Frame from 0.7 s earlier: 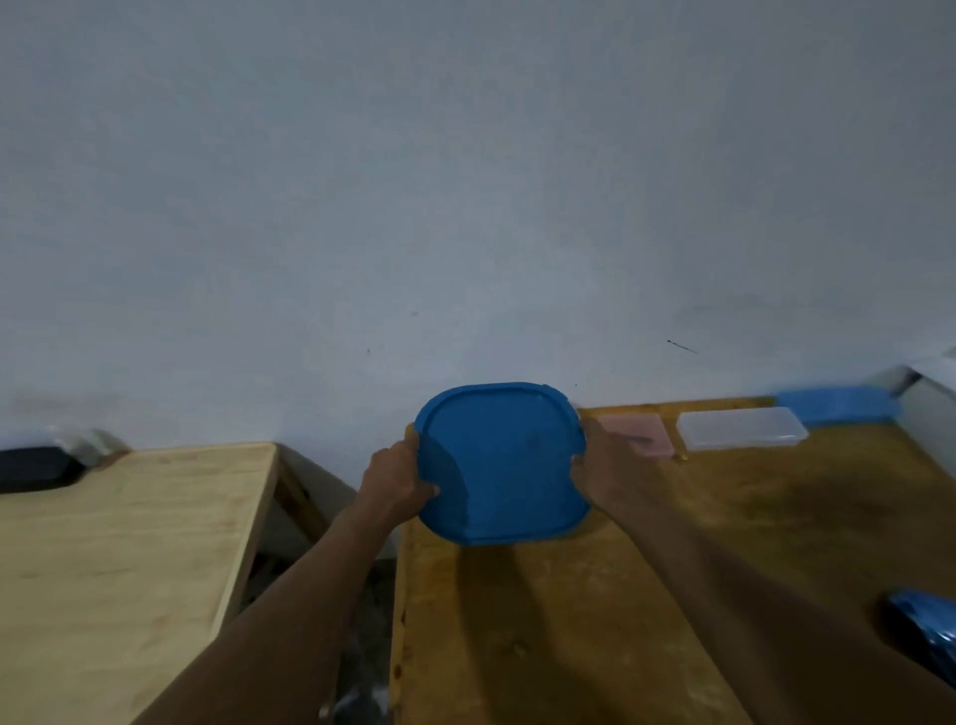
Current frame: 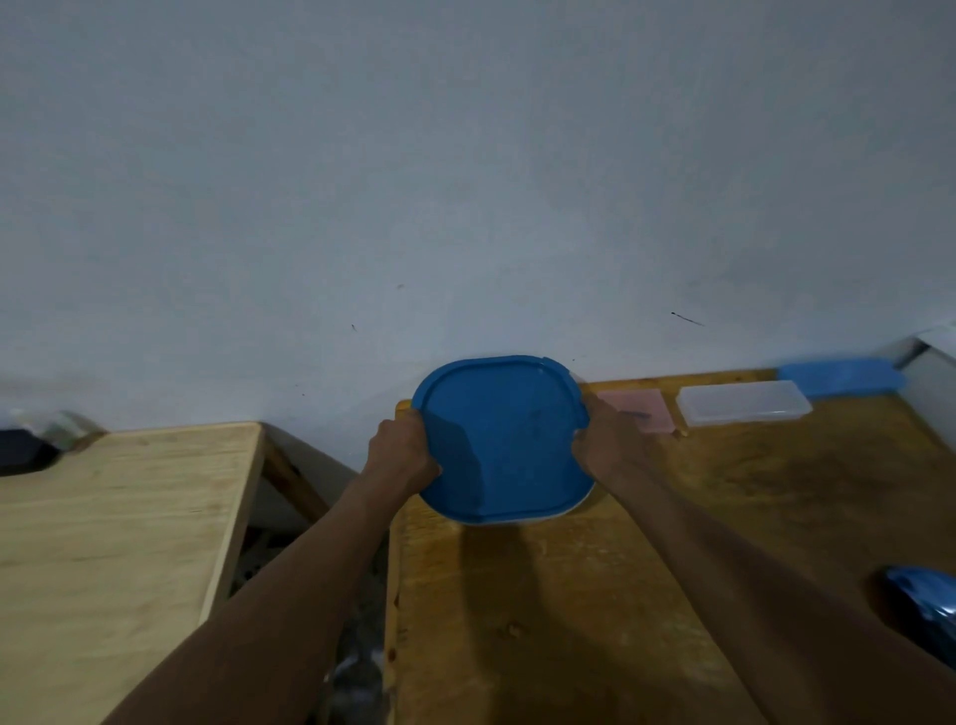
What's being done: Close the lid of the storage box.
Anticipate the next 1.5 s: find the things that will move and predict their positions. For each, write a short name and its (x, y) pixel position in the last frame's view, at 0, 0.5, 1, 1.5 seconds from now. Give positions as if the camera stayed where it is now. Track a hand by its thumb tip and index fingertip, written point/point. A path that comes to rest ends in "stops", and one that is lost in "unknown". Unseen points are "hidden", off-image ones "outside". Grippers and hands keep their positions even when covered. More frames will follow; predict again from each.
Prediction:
left hand: (437, 466)/(419, 426) (427, 457)/(419, 429) (454, 467)/(433, 407) (464, 472)/(453, 402)
right hand: (583, 428)/(575, 415) (581, 433)/(581, 399) (536, 455)/(552, 396) (529, 459)/(537, 400)

